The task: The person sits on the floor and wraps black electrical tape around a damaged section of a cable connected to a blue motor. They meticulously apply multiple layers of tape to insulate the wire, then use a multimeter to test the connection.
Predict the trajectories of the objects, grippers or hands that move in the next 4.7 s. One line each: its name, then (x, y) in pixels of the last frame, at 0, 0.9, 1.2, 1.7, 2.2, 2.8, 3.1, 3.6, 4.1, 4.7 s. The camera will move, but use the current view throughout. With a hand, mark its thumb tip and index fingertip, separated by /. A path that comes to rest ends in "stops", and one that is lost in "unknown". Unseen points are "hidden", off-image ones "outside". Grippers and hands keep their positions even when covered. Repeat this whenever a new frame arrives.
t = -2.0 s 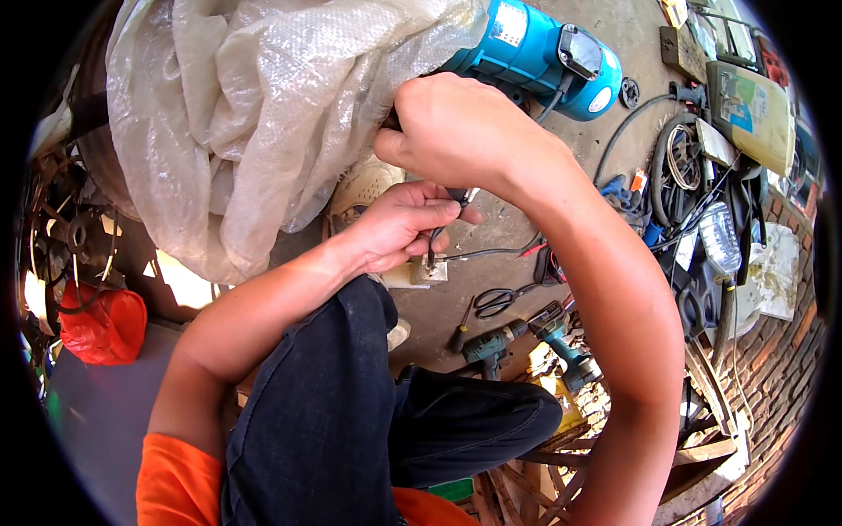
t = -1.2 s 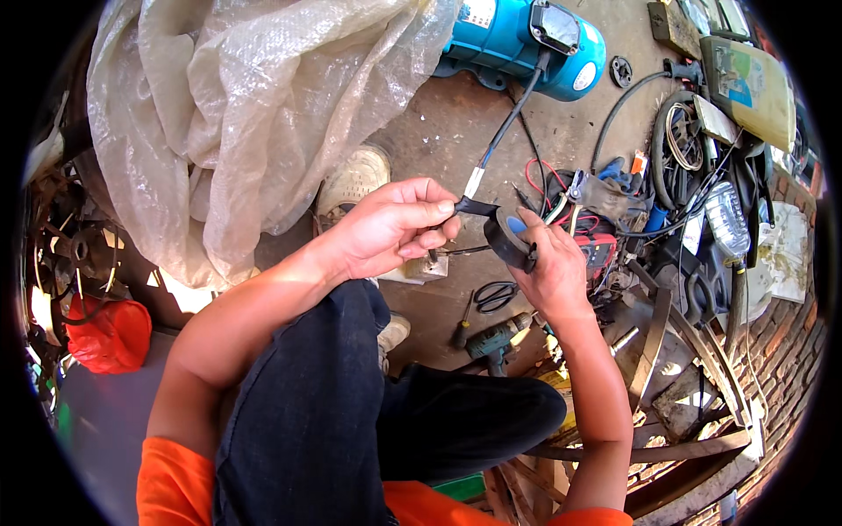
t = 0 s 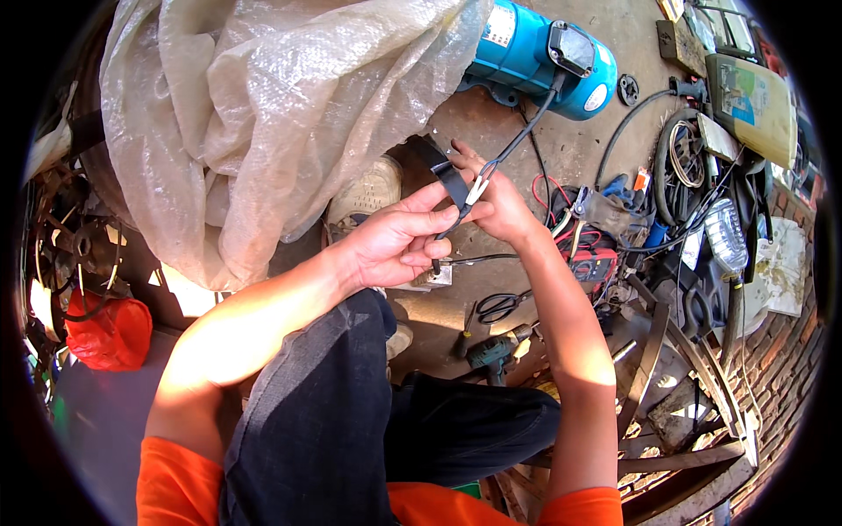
black electrical tape roll: (426, 151) (370, 126) (455, 188) (522, 252) (445, 179) (425, 154) (420, 150) (421, 156) (437, 162) (533, 256)
black motor power cable: (471, 199) (465, 205) (444, 235) (479, 202) (468, 195) (472, 196) (471, 196) (480, 201) (442, 235) (489, 199)
left hand: (455, 209)/(473, 178) (457, 213)/(469, 209) (451, 215)/(469, 217) (461, 207)/(469, 206) (452, 199)/(458, 214) (452, 201)/(468, 183) (454, 199)/(470, 180) (465, 205)/(473, 200) (459, 214)/(466, 218) (479, 201)/(474, 206)
right hand: (458, 201)/(448, 171) (402, 142)/(399, 128) (478, 224)/(475, 167) (528, 269)/(536, 249) (445, 200)/(454, 180) (432, 201)/(432, 152) (481, 205)/(477, 178) (432, 156)/(437, 145) (468, 195)/(474, 155) (534, 268)/(548, 246)

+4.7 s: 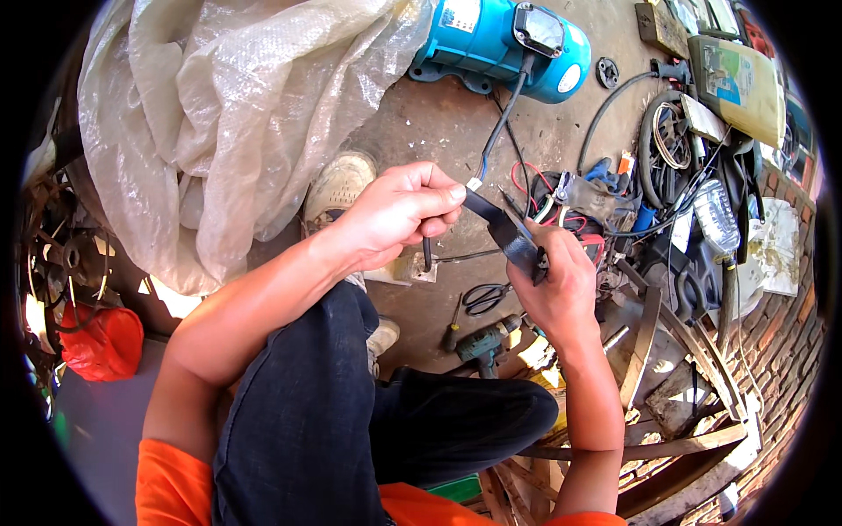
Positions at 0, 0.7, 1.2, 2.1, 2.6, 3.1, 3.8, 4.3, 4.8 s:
black electrical tape roll: (518, 246) (424, 157) (403, 148) (397, 108) (524, 222) (467, 186) (412, 139) (407, 137) (389, 105)
black motor power cable: (470, 188) (446, 174) (448, 175) (450, 175) (453, 179) (456, 178) (448, 167) stops
left hand: (460, 190)/(455, 196) (432, 179)/(447, 189) (435, 182)/(446, 182) (447, 183)/(445, 191) (445, 187)/(452, 185) (444, 179)/(447, 189) (436, 179)/(453, 158) (435, 178)/(453, 158) (445, 178)/(456, 178)
right hand: (520, 258)/(534, 236) (417, 179)/(431, 154) (406, 177)/(411, 136) (423, 129)/(425, 115) (527, 245)/(540, 216) (458, 194)/(470, 178) (425, 144)/(414, 139) (488, 137)/(506, 143) (422, 126)/(419, 116)

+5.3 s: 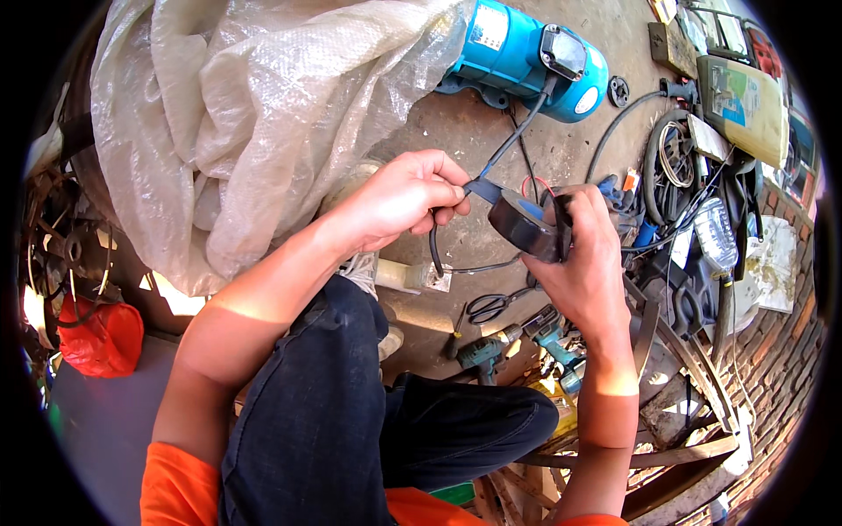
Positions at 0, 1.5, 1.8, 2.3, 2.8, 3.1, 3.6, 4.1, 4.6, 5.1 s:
black electrical tape roll: (524, 225) (435, 140) (441, 130) (455, 107) (501, 206) (457, 159) (440, 133) (437, 122) (440, 125) (450, 122)
black motor power cable: (468, 187) (460, 173) (466, 180) (446, 190) (474, 178) (463, 176) (462, 167) (459, 167) (467, 165) (476, 167)
left hand: (459, 193)/(467, 189) (453, 178)/(467, 170) (460, 179)/(471, 181) (454, 167)/(466, 178) (467, 175)/(466, 182) (457, 169)/(462, 183) (454, 165)/(472, 161) (456, 166)/(470, 166) (466, 170)/(477, 173) (474, 177)/(478, 180)
right hand: (537, 238)/(554, 210) (497, 199)/(505, 180) (429, 161)/(451, 139) (481, 129)/(483, 109) (501, 216)/(511, 190) (454, 180)/(472, 161) (434, 156)/(445, 144) (452, 129)/(484, 128) (443, 121)/(466, 114) (442, 91)/(454, 89)

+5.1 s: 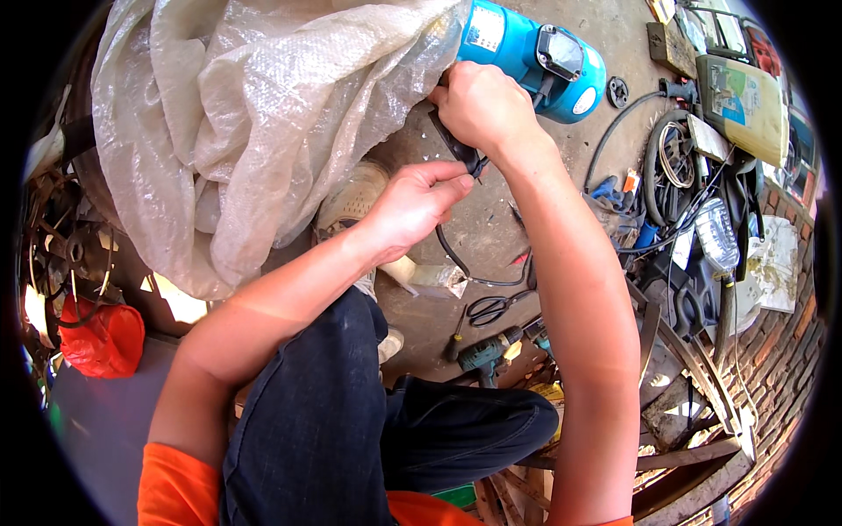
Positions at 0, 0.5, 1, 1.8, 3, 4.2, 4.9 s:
black electrical tape roll: (449, 125) (438, 90) (539, 226) (441, 137) (533, 176) (458, 148) (445, 148)
left hand: (473, 180)/(478, 182) (468, 174)/(477, 178) (471, 173)/(473, 188) (458, 172)/(474, 158) (464, 171)/(473, 172) (466, 175)/(484, 166) (482, 184)/(492, 179)
right hand: (441, 94)/(453, 92) (441, 110)/(454, 93) (538, 240)/(540, 207) (442, 157)/(452, 137) (541, 202)/(554, 170) (447, 175)/(460, 154) (465, 150)/(468, 142)

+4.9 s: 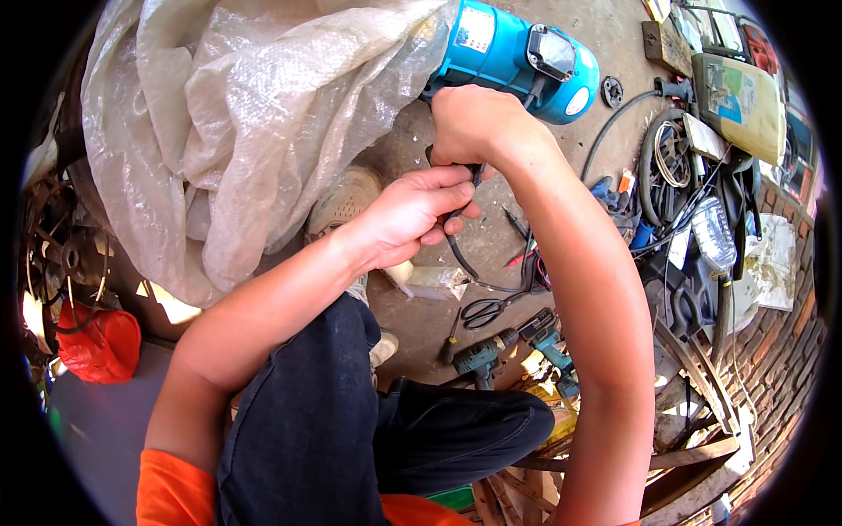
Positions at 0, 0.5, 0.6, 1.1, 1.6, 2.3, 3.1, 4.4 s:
black electrical tape roll: (434, 151) (496, 153) (521, 181) (522, 200) (501, 201) (502, 221) hidden (484, 304)
black motor power cable: (475, 179) (467, 180) (474, 179) (483, 174) (484, 165) (497, 168) (499, 165) (473, 162)
left hand: (471, 187)/(482, 182) (462, 187)/(474, 177) (465, 188)/(479, 180) (465, 159)/(480, 169) (471, 160)/(461, 172) (479, 154)/(471, 174) (481, 160)/(458, 168) (461, 159)/(440, 133)
right hand: (454, 153)/(457, 145) (520, 181)/(523, 142) (539, 210)/(545, 174) (522, 226)/(515, 200) (486, 188)/(481, 169) (475, 172)/(475, 187) (484, 173)/(485, 176) (498, 275)/(486, 283)

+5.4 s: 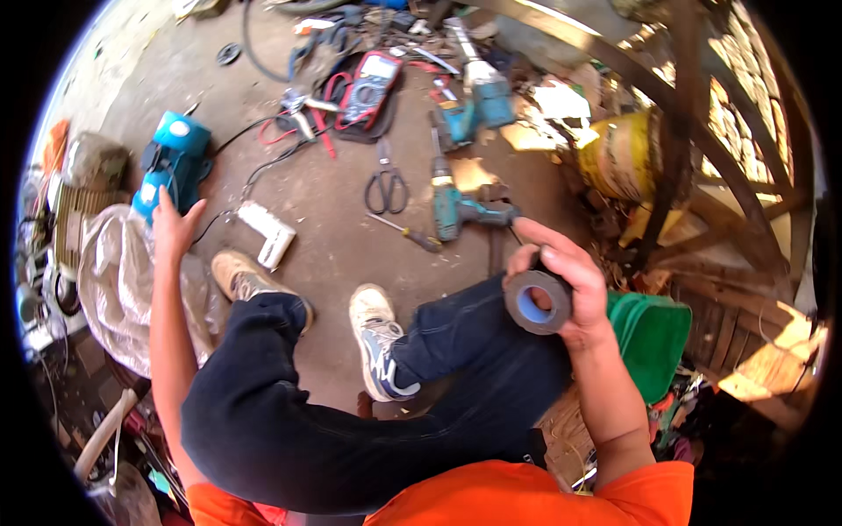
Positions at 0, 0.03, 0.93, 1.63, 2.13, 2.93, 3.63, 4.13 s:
black electrical tape roll: (537, 302) (540, 304) (439, 377) (376, 402) (388, 419) (267, 328) (450, 367) (607, 381)
left hand: (195, 195)/(164, 180) (194, 194)/(164, 174) (477, 429)/(433, 305) (412, 420)/(402, 341) (420, 431)/(423, 371) (314, 342)/(266, 269) (464, 380)/(458, 313) (580, 403)/(547, 263)
right hand: (552, 250)/(522, 227) (553, 257)/(526, 227) (470, 343)/(459, 319) (459, 348)/(468, 346) (447, 423)/(440, 365) (422, 493)/(412, 482) (490, 410)/(479, 318) (579, 411)/(634, 344)

